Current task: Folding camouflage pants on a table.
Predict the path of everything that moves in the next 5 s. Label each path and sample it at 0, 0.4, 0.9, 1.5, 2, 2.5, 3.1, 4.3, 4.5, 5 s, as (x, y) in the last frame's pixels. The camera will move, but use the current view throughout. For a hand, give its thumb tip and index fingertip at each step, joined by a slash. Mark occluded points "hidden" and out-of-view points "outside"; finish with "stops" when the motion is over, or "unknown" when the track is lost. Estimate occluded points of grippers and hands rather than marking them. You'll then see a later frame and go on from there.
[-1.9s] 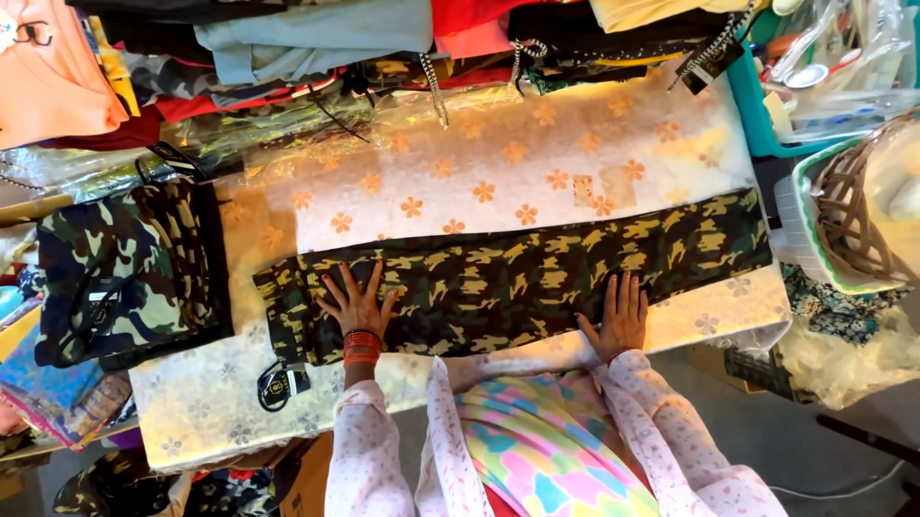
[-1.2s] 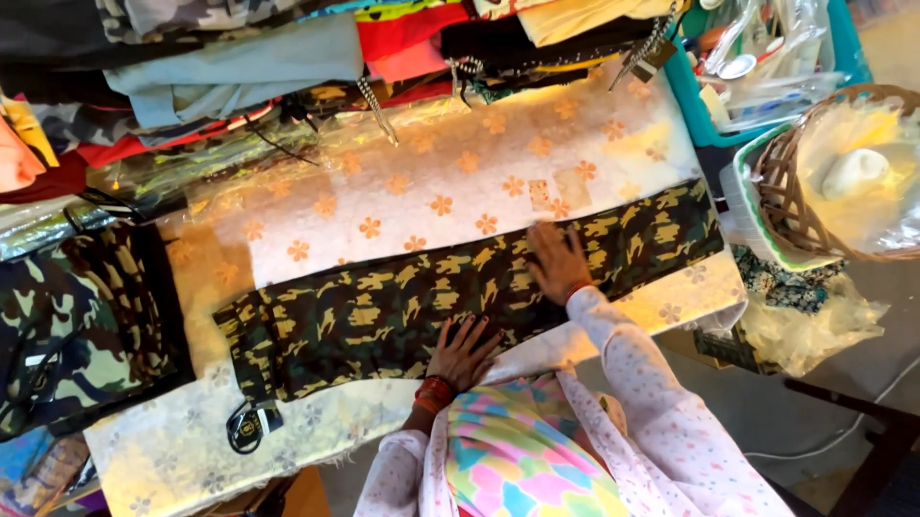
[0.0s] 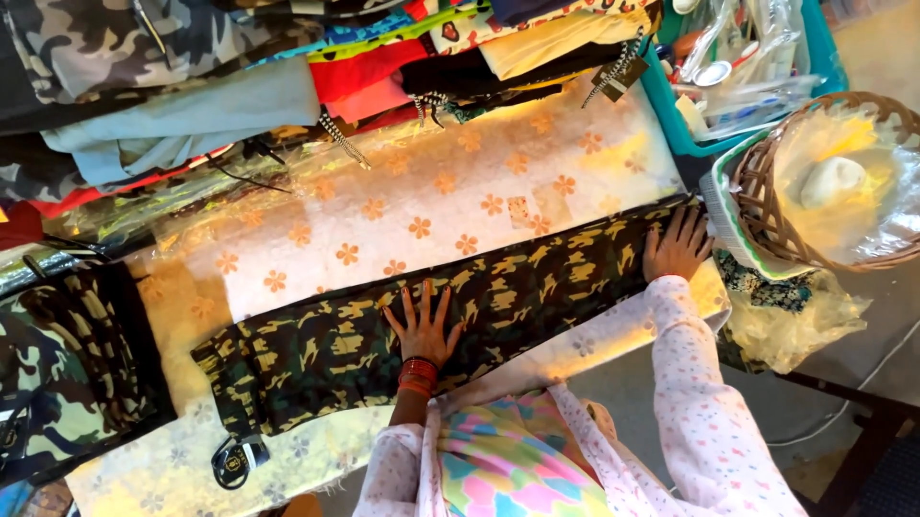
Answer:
green and yellow camouflage pants: (453, 316) (453, 316) (453, 316) (453, 316) (453, 316) (451, 320) (427, 309) (435, 304) (433, 316) (433, 316)
left hand: (463, 323)/(448, 288) (466, 316)/(446, 282) (467, 315)/(444, 278) (454, 320)/(436, 286) (238, 339)/(241, 306) (245, 347)/(237, 318) (183, 344)/(174, 316) (245, 427)/(249, 408) (294, 353)/(302, 336) (436, 369)/(434, 359)
right hand: (653, 227)/(685, 204) (564, 278)/(593, 244) (664, 259)/(695, 252) (689, 259)/(714, 262) (667, 244)/(646, 206) (670, 216)/(657, 198) (699, 171)/(698, 169) (670, 259)/(664, 250) (601, 254)/(596, 234) (636, 210)/(635, 200)

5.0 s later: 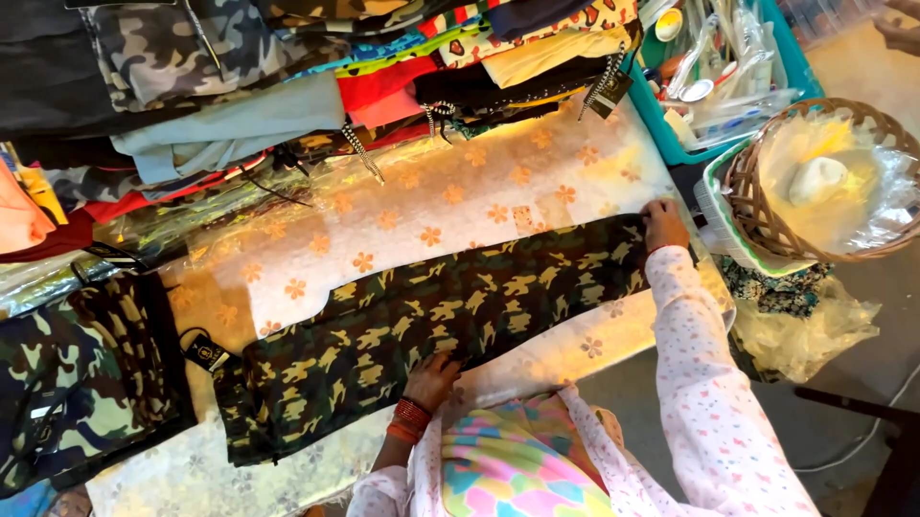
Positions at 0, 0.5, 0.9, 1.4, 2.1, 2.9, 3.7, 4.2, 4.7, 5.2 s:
left hand: (458, 374)/(457, 363) (460, 371)/(456, 364) (465, 359)/(457, 346) (462, 348)/(449, 310) (480, 409)/(476, 373) (325, 386)/(317, 372) (351, 316)/(338, 307) (330, 357)/(299, 340) (328, 360)/(297, 344) (358, 306)/(343, 277)
right hand: (645, 217)/(644, 208) (652, 211)/(649, 204) (625, 217)/(646, 196) (667, 255)/(701, 233) (641, 255)/(673, 231) (505, 342)/(495, 308) (438, 412)/(412, 391) (538, 278)/(536, 245) (652, 232)/(668, 205) (607, 262)/(627, 228)

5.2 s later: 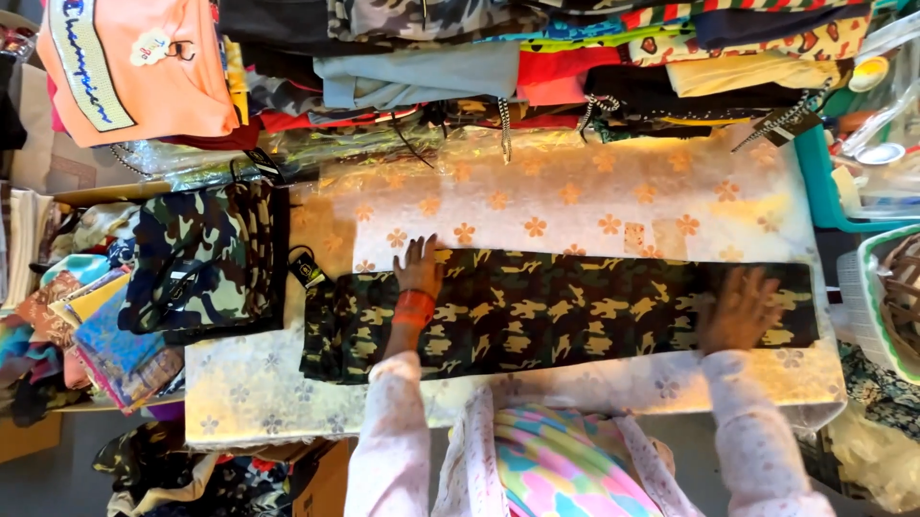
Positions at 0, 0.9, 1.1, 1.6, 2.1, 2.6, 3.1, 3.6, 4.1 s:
left hand: (439, 267)/(433, 235) (452, 298)/(449, 281) (449, 282)/(445, 272) (451, 282)/(442, 252) (458, 276)/(443, 249) (473, 268)/(449, 233) (507, 283)/(487, 251) (507, 281)/(487, 248) (510, 292)/(489, 255)
right hand: (706, 294)/(739, 265) (624, 387)/(632, 359) (607, 378)/(612, 348) (458, 282)/(464, 243) (503, 266)/(512, 232) (529, 260)/(545, 223) (636, 279)/(658, 248) (784, 289)/(831, 286) (770, 294)/(813, 289)

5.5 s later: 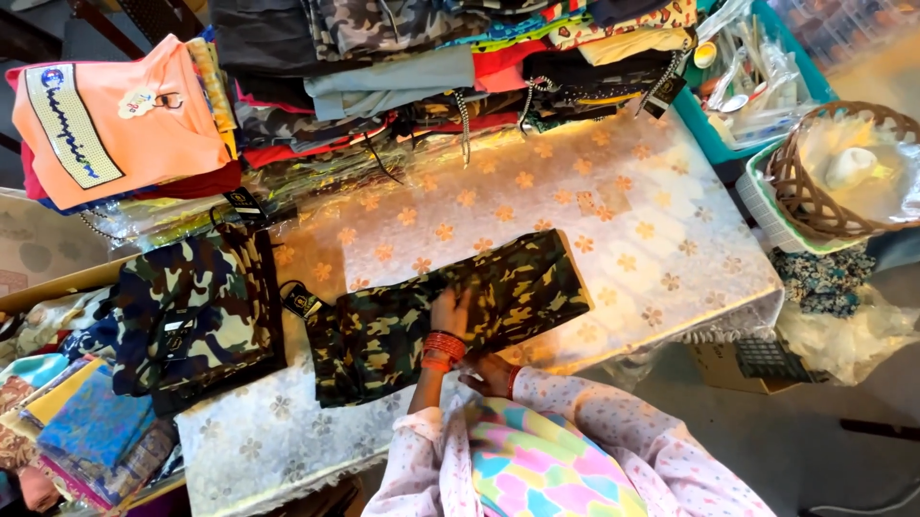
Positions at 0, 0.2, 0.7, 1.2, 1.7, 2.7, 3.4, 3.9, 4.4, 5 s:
green and yellow camouflage pants: (448, 316) (446, 316) (451, 303) (508, 296) (514, 290) (513, 286) (520, 277) stops
left hand: (468, 290)/(460, 286) (507, 272)/(489, 285) (426, 266)/(421, 262) (458, 284)/(464, 289) (438, 300)/(414, 281) (561, 225)/(560, 227) (538, 287)/(523, 265) (458, 293)/(442, 269) (452, 288)/(443, 281) (444, 275)/(437, 274)
right hand: (460, 379)/(452, 365) (467, 355)/(470, 349) (529, 308)/(530, 301) (556, 301)/(559, 288) (583, 310)/(587, 301) (632, 295)/(627, 286) (594, 267)/(593, 236) (598, 236)/(617, 207) (592, 243)/(612, 212) (611, 279)/(618, 271)

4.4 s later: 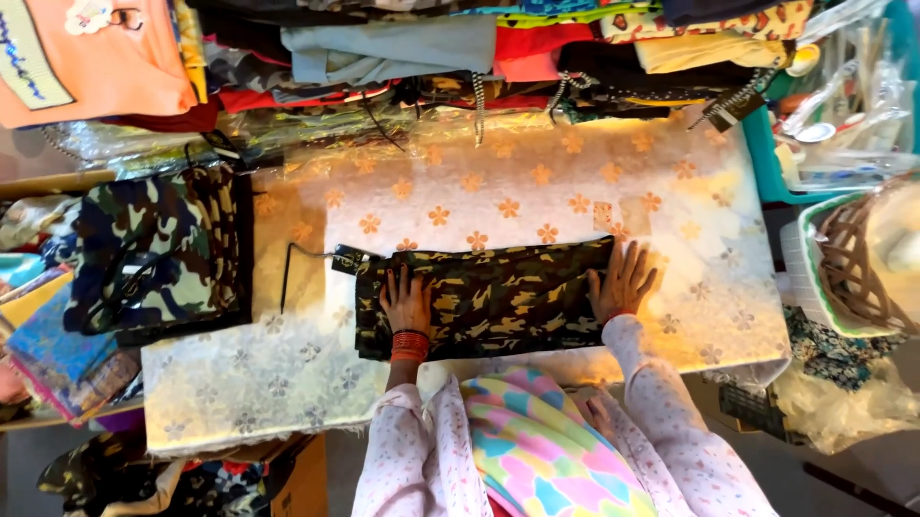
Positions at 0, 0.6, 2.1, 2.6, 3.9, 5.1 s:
left hand: (427, 285)/(418, 276) (420, 270)/(413, 269) (482, 314)/(477, 281) (476, 324)/(439, 264) (537, 270)/(551, 247) (436, 283)/(441, 258)
right hand: (589, 269)/(621, 240) (599, 314)/(609, 308) (563, 315)/(564, 278) (564, 319)/(572, 279) (568, 325)/(584, 283) (537, 326)/(536, 288)

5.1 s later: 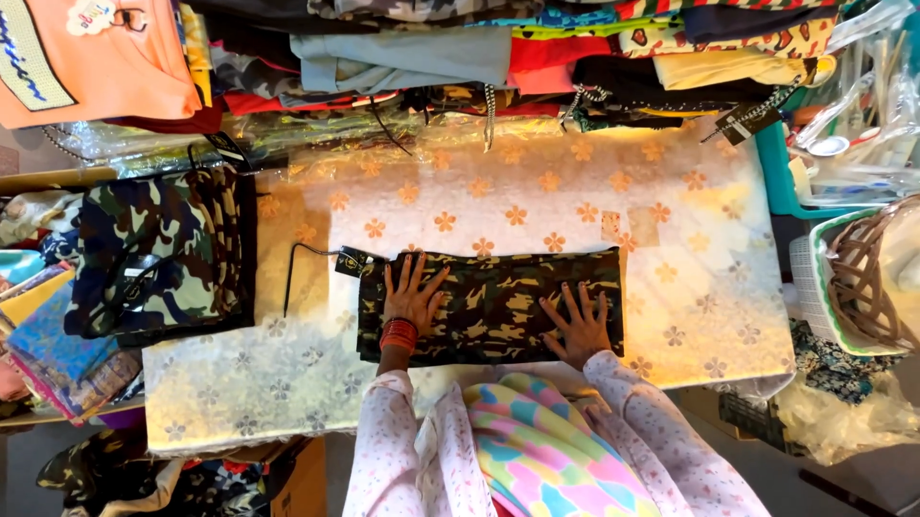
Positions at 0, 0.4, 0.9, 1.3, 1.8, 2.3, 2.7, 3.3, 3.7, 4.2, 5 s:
green and yellow camouflage pants: (492, 306) (492, 306) (489, 304) (490, 307) (479, 322) (480, 314) (469, 325) (471, 343) stops
left hand: (441, 292)/(446, 267) (451, 296)/(446, 262) (521, 331)/(503, 298) (503, 308)/(498, 288) (524, 324)/(544, 320) (496, 359)/(522, 361) (484, 396)/(495, 392) (454, 318)/(443, 288) (430, 313)/(413, 291) (455, 317)/(425, 294) (458, 320)/(432, 298)
right hand: (542, 337)/(542, 298) (542, 335)/(547, 294) (598, 305)/(625, 293) (613, 300)/(612, 291) (534, 290)/(544, 266) (446, 308)/(463, 281) (420, 335)/(420, 315) (521, 379)/(498, 363) (520, 349)/(511, 329) (424, 258)/(425, 242) (375, 257)/(366, 255)

